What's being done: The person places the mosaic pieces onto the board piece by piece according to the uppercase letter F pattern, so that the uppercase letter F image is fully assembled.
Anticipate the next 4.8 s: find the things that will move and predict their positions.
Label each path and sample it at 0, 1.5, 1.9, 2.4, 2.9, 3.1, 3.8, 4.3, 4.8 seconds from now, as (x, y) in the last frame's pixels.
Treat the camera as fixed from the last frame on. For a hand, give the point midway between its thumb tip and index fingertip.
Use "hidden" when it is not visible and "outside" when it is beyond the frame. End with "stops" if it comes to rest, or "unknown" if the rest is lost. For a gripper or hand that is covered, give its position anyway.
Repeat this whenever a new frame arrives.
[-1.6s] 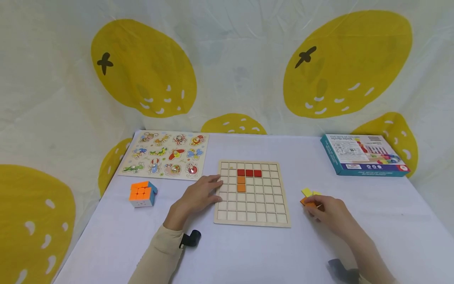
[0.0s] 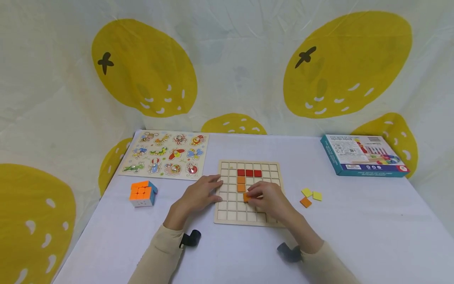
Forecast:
right hand: (251, 200) (247, 201) (246, 201) (246, 203) (279, 197) (301, 196) (314, 206) (312, 206) (308, 207)

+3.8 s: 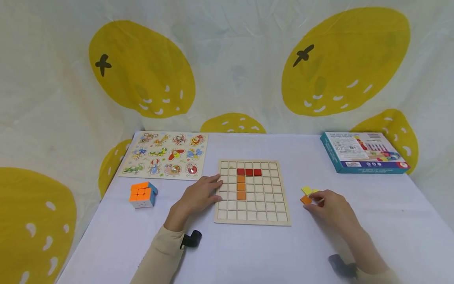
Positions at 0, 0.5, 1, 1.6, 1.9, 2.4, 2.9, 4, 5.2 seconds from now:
orange square mosaic tile: (306, 200) (304, 201) (302, 202) (298, 203) (296, 200) (283, 200) (261, 201) (244, 205) (242, 205)
right hand: (314, 205) (312, 205) (308, 205) (304, 205) (301, 202) (289, 201) (265, 202) (249, 209) (246, 209)

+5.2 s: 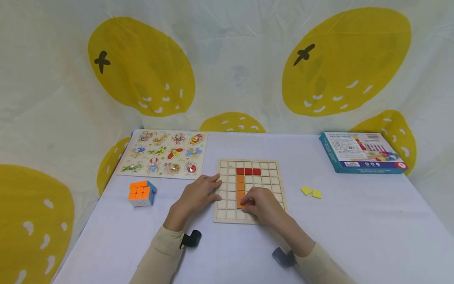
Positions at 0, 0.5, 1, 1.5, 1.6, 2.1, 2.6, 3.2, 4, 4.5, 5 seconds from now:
yellow square mosaic tile: (306, 190) (306, 190) (306, 190) (306, 190) (306, 190) (304, 189) (303, 192) (301, 194) (297, 192) (288, 190) (268, 194)
right hand: (246, 209) (246, 210) (261, 203) (296, 189) (301, 187) (309, 191) (308, 196) (307, 197) (300, 197) (291, 193) (271, 196)

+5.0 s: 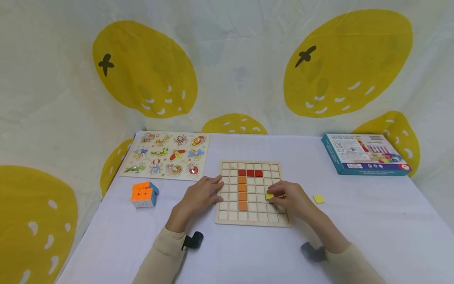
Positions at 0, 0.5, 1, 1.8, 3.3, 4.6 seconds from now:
yellow square mosaic tile: (270, 195) (256, 191) (252, 189) stops
right hand: (273, 198) (260, 192) (258, 192) (257, 192) (272, 192) (324, 205)

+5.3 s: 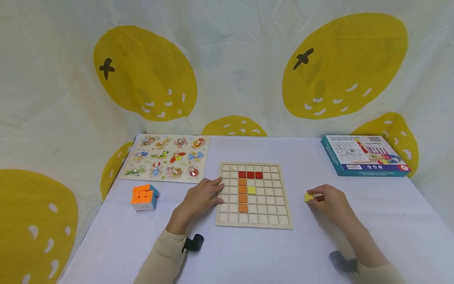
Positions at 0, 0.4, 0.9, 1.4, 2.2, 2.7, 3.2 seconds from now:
yellow square mosaic tile: (309, 197) (292, 193) (269, 190) (261, 191) stops
right hand: (313, 200) (297, 195) (273, 192) (267, 193) stops

